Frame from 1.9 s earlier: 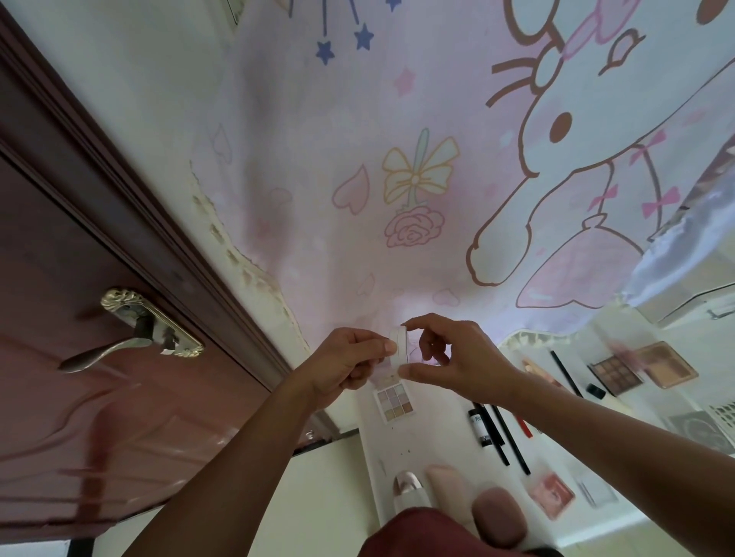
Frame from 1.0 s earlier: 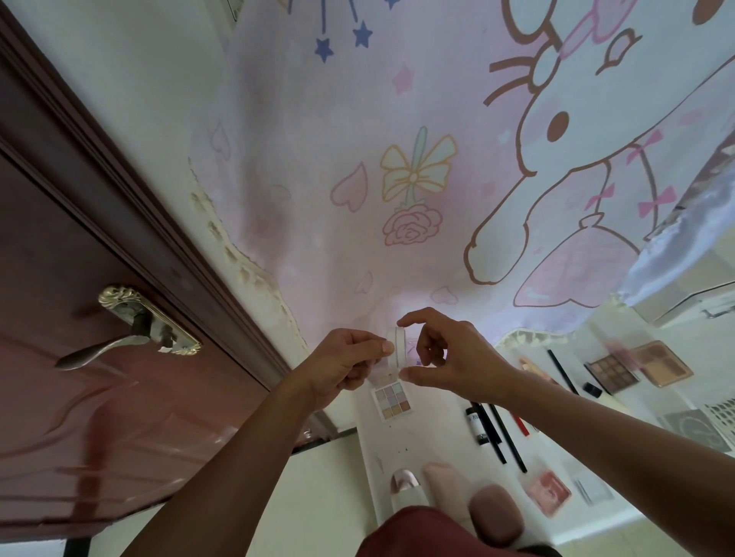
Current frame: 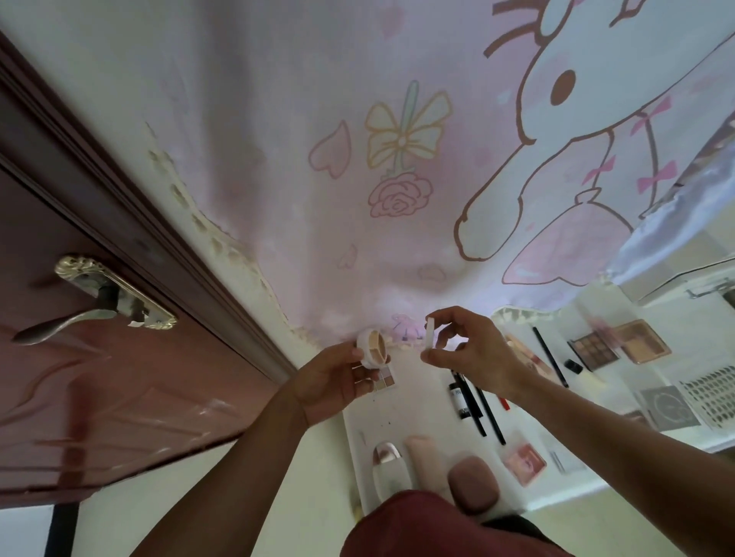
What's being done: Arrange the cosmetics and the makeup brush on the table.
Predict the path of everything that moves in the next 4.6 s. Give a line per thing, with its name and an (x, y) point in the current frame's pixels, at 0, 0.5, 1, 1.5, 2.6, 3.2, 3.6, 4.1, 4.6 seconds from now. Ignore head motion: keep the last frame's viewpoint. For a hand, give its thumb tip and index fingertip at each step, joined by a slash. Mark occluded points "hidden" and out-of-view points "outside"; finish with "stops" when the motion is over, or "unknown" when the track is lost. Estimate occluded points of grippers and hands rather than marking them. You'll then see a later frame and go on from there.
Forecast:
round three-shade concealer pot: (372, 348) (399, 388) (414, 367) (410, 367) (406, 360) stops
round white lid with logo: (428, 335) (464, 380) (481, 389) (484, 387) (419, 388) stops
white cosmetic bottle: (392, 478) (392, 478) (392, 478) (392, 478) (392, 478) (388, 478) (375, 424) (374, 393) (368, 391)
shiny silver bottle cap: (385, 454) (385, 454) (385, 454) (385, 454) (385, 454) (394, 453) (402, 405) (403, 395) (398, 389)
left hand: (374, 361)/(388, 352) (411, 406)/(398, 385) (419, 378)/(403, 353) (411, 388)/(396, 366) (368, 449)/(357, 447) (335, 491)/(333, 487) (359, 415)/(362, 430) (358, 366)/(366, 388) (352, 365)/(365, 388)
right hand: (420, 357)/(427, 325) (462, 398)/(455, 367) (481, 405)/(474, 374) (485, 402)/(476, 370) (412, 404)/(415, 372) (397, 491)/(383, 450) (393, 411)/(397, 410) (395, 400)/(392, 390) (391, 403)/(389, 376)

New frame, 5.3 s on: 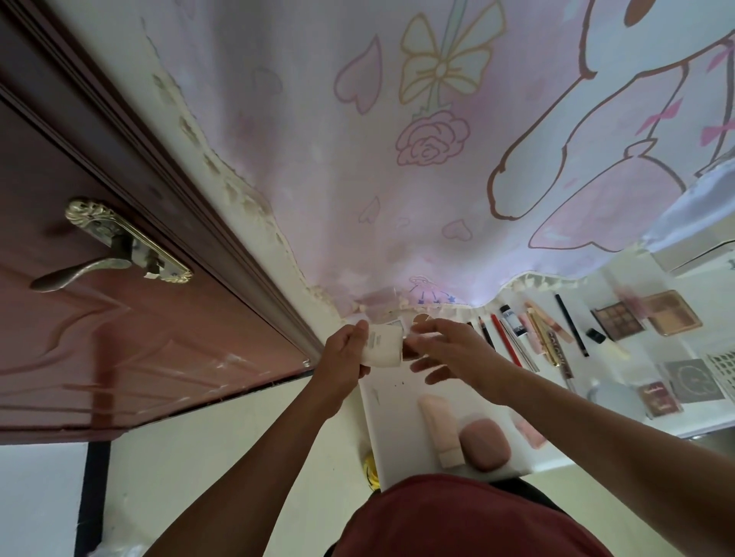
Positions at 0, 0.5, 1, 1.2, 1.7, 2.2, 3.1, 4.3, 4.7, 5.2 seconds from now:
white cosmetic bottle: (382, 346) (387, 348) (385, 350) (387, 353) (391, 358) (389, 357) (385, 404) (388, 378) stops
shiny silver bottle cap: (411, 347) (418, 350) (416, 350) (418, 354) (424, 359) (427, 358) (479, 387) (419, 372) (413, 375) (411, 376)
left hand: (364, 321)/(376, 340) (367, 322)/(379, 341) (365, 325)/(376, 343) (369, 328)/(378, 350) (372, 333)/(378, 355) (375, 334)/(379, 355) (395, 425)/(381, 408) (388, 378)/(381, 383) (389, 376)/(383, 390) (367, 400)/(363, 414)
right hand: (407, 339)/(409, 338) (416, 329)/(411, 340) (418, 336)/(408, 343) (416, 366)/(411, 358) (420, 367)/(417, 345) (423, 352)/(420, 357) (473, 394)/(465, 377) (415, 373)/(416, 361) (411, 366)/(410, 359) (423, 417)/(443, 388)

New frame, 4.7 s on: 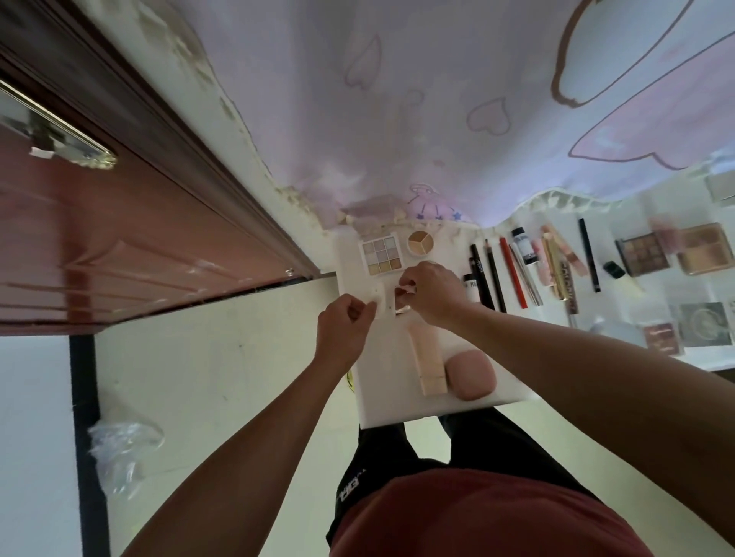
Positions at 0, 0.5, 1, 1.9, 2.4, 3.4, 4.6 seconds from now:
peach cosmetic tube: (426, 353) (426, 357) (450, 340) (504, 392) (472, 400) (437, 395) (418, 369)
peach tube cap: (433, 386) (433, 386) (426, 361) (451, 386) (421, 383) (368, 352) (387, 372)
left hand: (376, 301)/(367, 316) (348, 326)/(342, 341) (379, 338)/(375, 345) (442, 354)/(447, 355) (420, 351)/(431, 351) (370, 330)/(377, 328) (383, 374)/(377, 365)
right hand: (401, 290)/(401, 283) (409, 345)/(434, 316) (452, 322)/(463, 329) (495, 401)/(487, 369) (468, 412)/(449, 373) (428, 376)/(433, 384) (423, 351)/(431, 344)

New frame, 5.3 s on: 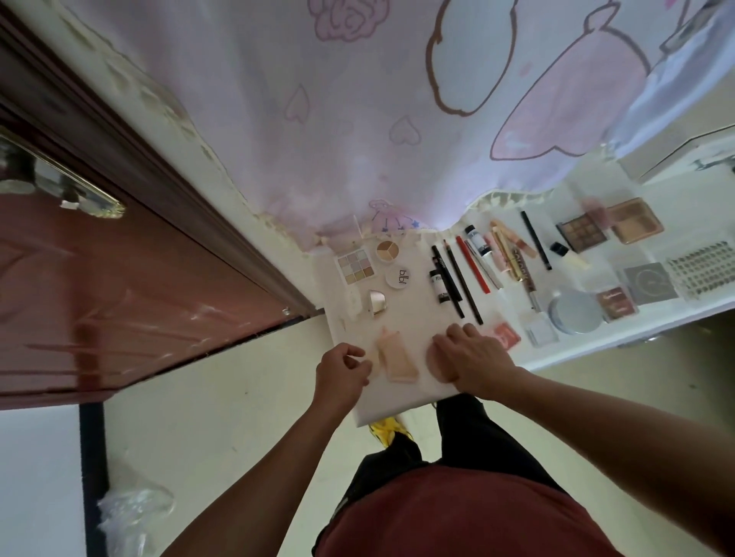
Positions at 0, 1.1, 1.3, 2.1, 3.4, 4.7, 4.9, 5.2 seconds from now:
dusty pink powder compact: (444, 361) (395, 304) (388, 304) (404, 300) (399, 286) (448, 340) (442, 335) (436, 345)
left hand: (369, 362)/(364, 358) (386, 282)/(406, 300) (378, 284)/(397, 295) (389, 296)/(395, 303) (389, 305)/(386, 267) (440, 373)/(441, 357) (442, 365)/(441, 360) (439, 366)/(432, 367)
right hand: (455, 377)/(441, 341) (401, 338)/(386, 287) (393, 339)/(376, 279) (412, 328)/(407, 274) (421, 300)/(415, 275) (463, 302)/(456, 308) (450, 299)/(444, 304) (437, 311)/(434, 316)

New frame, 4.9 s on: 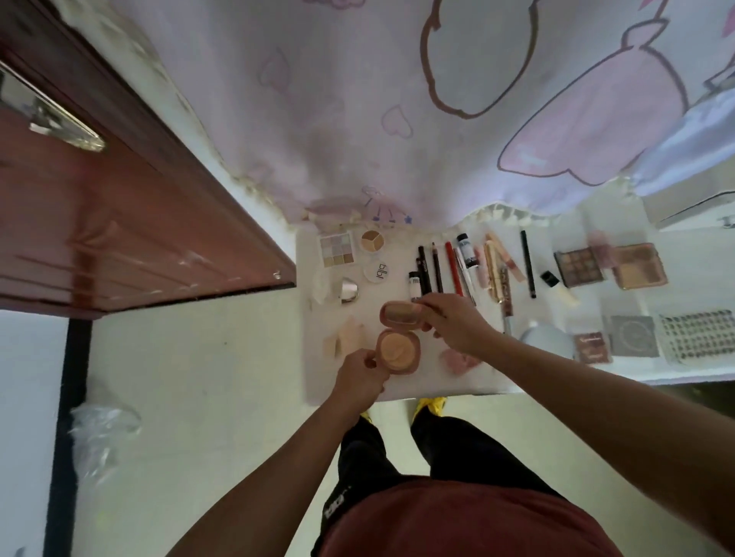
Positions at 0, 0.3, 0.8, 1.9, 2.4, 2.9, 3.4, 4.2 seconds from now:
small white-labelled bottle: (415, 284) (415, 284) (415, 284) (447, 270) (453, 255) (440, 256) (451, 256) (463, 261)
small black bottle cap with applicator: hidden hidden (419, 302) (434, 272) (486, 251) (466, 255) (485, 252) (499, 262)
left hand: (391, 370)/(391, 366) (388, 370)/(384, 369) (375, 372)/(366, 359) (434, 266)/(430, 262) (454, 250)/(454, 253) (441, 244)/(443, 254) (453, 251)/(460, 254) (465, 257)/(469, 258)
right hand: (417, 306)/(411, 310) (402, 315)/(399, 319) (441, 293)/(450, 305) (470, 276)/(467, 270) (487, 259)/(488, 244) (478, 245)/(472, 260) (483, 259)/(479, 248) (503, 242)/(499, 270)

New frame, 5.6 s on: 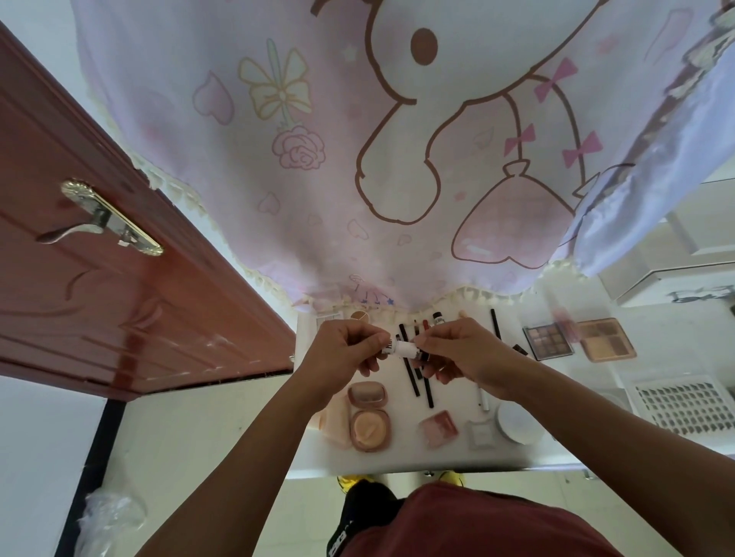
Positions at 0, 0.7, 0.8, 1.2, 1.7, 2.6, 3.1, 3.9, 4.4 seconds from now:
small white-labelled bottle: (397, 347) (369, 338) (370, 336) (378, 330) (377, 341) (376, 335) (376, 335) (376, 335) hidden
small black bottle cap with applicator: (421, 354) (400, 353) (398, 351) (384, 346) (380, 360) (380, 366) stops
slim black makeup pencil: (410, 370) (410, 370) (410, 370) (410, 370) (410, 370) (440, 348) (432, 365) (424, 365) (434, 364)
left hand: (384, 337)/(390, 341) (371, 334)/(368, 332) (371, 332)/(370, 330) (382, 326)/(381, 323) (383, 332)/(380, 330) (369, 340)/(369, 346) (385, 348)/(388, 349) (395, 351)/(398, 360) (380, 336)/(387, 340)
right hand: (416, 341)/(407, 349) (399, 370)/(398, 356) (394, 367)/(395, 356) (386, 356)/(390, 347) (388, 362)/(394, 362) (415, 335)/(417, 335) (438, 352)/(435, 359) (414, 358)/(421, 366) (426, 357)/(421, 365)

